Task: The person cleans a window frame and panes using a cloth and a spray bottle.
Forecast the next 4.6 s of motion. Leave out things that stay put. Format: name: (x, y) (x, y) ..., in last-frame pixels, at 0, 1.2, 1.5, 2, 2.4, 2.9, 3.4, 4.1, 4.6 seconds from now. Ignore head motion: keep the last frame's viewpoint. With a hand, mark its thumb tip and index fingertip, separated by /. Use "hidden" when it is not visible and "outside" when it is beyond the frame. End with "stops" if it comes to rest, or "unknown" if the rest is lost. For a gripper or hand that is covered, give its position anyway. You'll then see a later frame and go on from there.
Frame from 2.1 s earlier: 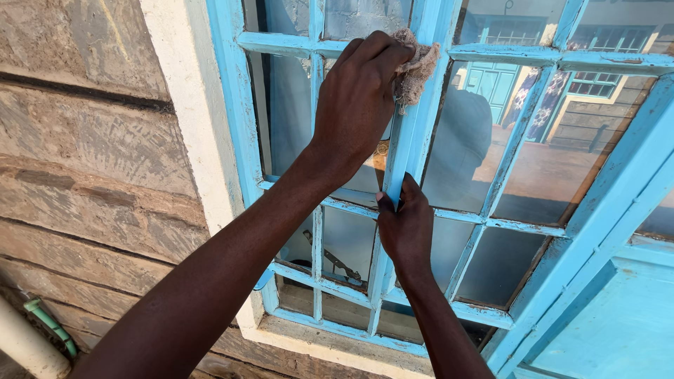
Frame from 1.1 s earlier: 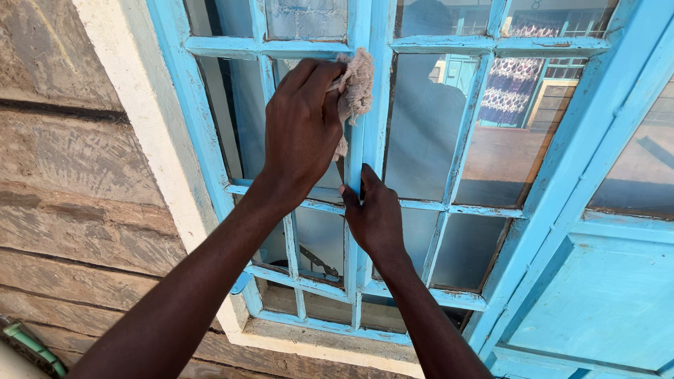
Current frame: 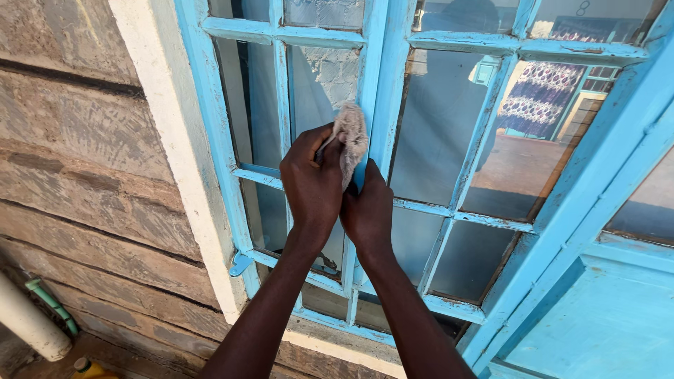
grey-pink cleaning cloth: (352, 139) (355, 140) (357, 137) (360, 130) (348, 142) (330, 184) (345, 188) (340, 189) (327, 190)
left hand: (330, 140)/(333, 128) (348, 128)/(345, 121) (348, 126)/(347, 120) (345, 120)/(344, 116) (339, 131)/(339, 126) (319, 172)/(324, 161) (336, 178)/(340, 168) (330, 182)/(336, 171) (317, 185)/(326, 176)
right hand: (346, 190)/(347, 176) (351, 183)/(356, 172) (357, 184)/(359, 182) (353, 185)/(357, 184) (348, 200)/(357, 172) (348, 216)/(362, 193) (350, 219)/(354, 191) (345, 221)/(355, 188) (359, 196)/(367, 176)

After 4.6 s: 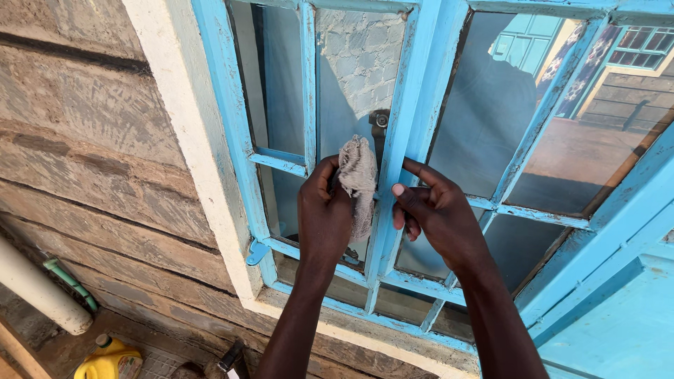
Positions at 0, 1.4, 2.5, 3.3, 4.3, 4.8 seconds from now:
grey-pink cleaning cloth: (358, 179) (344, 206) (398, 192) (406, 179) (398, 187) (407, 225)
left hand: (347, 173)/(357, 163) (330, 201)/(345, 189) (403, 167)/(381, 158) (403, 162)/(378, 144) (407, 168)/(384, 165) (395, 192)/(370, 180)
right hand: (395, 187)/(401, 162) (377, 176)/(377, 183) (403, 220)/(389, 191) (396, 214)/(388, 201) (397, 215)/(398, 211) (372, 237)/(375, 242)

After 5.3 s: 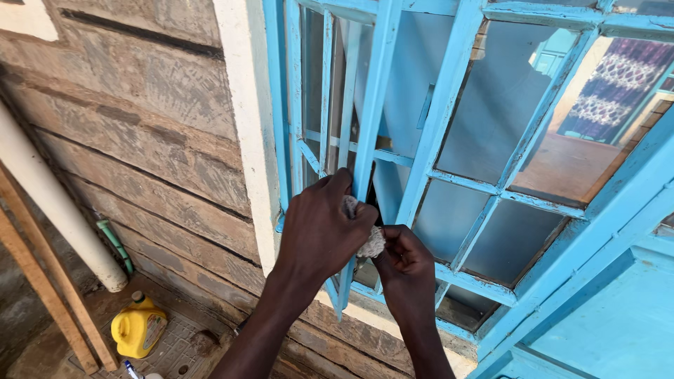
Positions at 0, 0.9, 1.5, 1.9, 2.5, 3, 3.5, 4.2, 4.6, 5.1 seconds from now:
grey-pink cleaning cloth: (364, 232) (153, 273) (43, 314) (114, 351) (254, 339) (258, 242) (218, 232) (180, 240) (186, 231) (192, 236)
blue-framed glass window sash: (326, 111) (190, 140) (192, 147) (193, 156) (193, 156) (185, 156) (226, 153) (241, 150) (233, 152) (234, 150)
left hand: (361, 209)/(346, 205) (148, 239)/(138, 246) outside/(38, 287) (46, 323)/(108, 304) (194, 351)/(195, 333) (126, 232)/(70, 208) (128, 230)/(156, 226) (145, 234)/(185, 238) (130, 237)/(176, 228) (135, 240)/(181, 231)
right hand: (372, 253)/(375, 237) (178, 326)/(199, 262) (121, 297)/(106, 239) (136, 328)/(136, 308) (264, 318)/(265, 303) (252, 238)/(274, 224) (213, 245)/(216, 233) (204, 241)/(191, 225) (204, 240)/(196, 224) (204, 246)/(199, 231)

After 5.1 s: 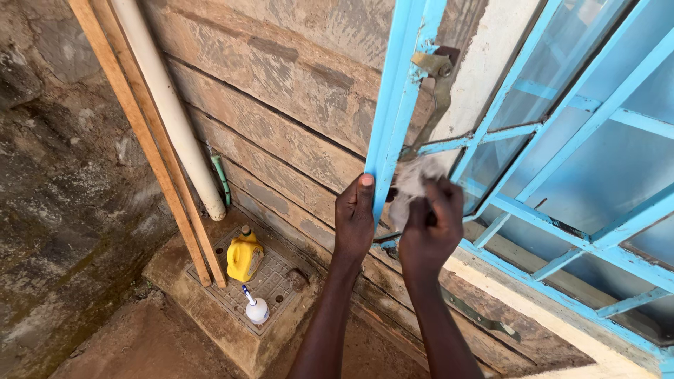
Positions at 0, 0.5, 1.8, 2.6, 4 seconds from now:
grey-pink cleaning cloth: (414, 185) (419, 182) (427, 179) (423, 208) (389, 214)
right hand: (423, 199)/(427, 182) (429, 197)/(433, 177) (430, 190)/(428, 172) (435, 213)/(435, 199) (394, 226)/(390, 214)

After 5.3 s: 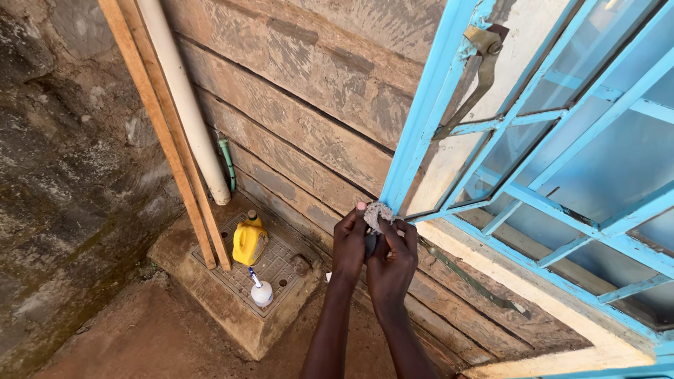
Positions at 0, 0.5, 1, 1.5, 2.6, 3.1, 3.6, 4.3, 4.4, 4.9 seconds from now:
grey-pink cleaning cloth: (377, 219) (404, 209) (464, 165) (467, 156) (426, 211) (406, 210) (393, 216) (381, 233) (386, 228) (442, 248)
blue-framed glass window sash: (505, 82) (495, 81) (501, 92) (500, 85) (496, 103) (495, 105) (497, 97) (497, 100) (494, 101) (494, 105)
left hand: (362, 206)/(374, 224) (367, 196)/(378, 213) (386, 202)/(375, 183) (384, 203)/(373, 183) (384, 205)/(377, 191) (383, 205)/(377, 190) (377, 209)/(377, 196) stops
right hand: (386, 236)/(382, 215) (411, 221)/(413, 201) (466, 180)/(473, 162) (475, 168)/(481, 149) (421, 221)/(416, 209) (415, 218)/(417, 202) (400, 229)/(403, 212) (387, 248)/(388, 229) (388, 246)/(391, 226) (452, 249)/(453, 237)

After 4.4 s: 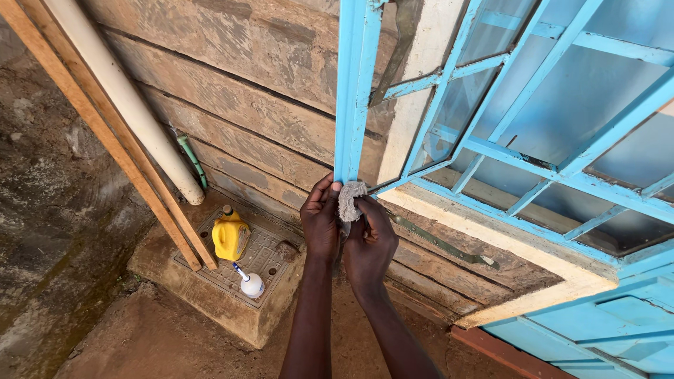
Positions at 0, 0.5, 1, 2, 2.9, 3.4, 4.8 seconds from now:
grey-pink cleaning cloth: (352, 202) (409, 214) (397, 213) (396, 242) (403, 289) (411, 314) (436, 323)
blue-framed glass window sash: (444, 58) (445, 62) (442, 66) (442, 68) (435, 81) (435, 84) (438, 105)
metal window stay arm: (440, 244) (440, 244) (459, 253) (433, 263) (407, 262) (407, 268) (437, 301)
left hand: (337, 186)/(338, 173) (338, 188)/(337, 175) (336, 187)/(335, 174) (337, 186)/(333, 173) (336, 186)/(332, 173) (336, 188)/(332, 173) (384, 233)/(421, 250)
right hand: (357, 219)/(356, 199) (418, 215)/(418, 202) (394, 227)/(403, 214) (399, 231)/(405, 247) (407, 275)/(416, 291) (413, 300)/(423, 318) (441, 307)/(442, 320)

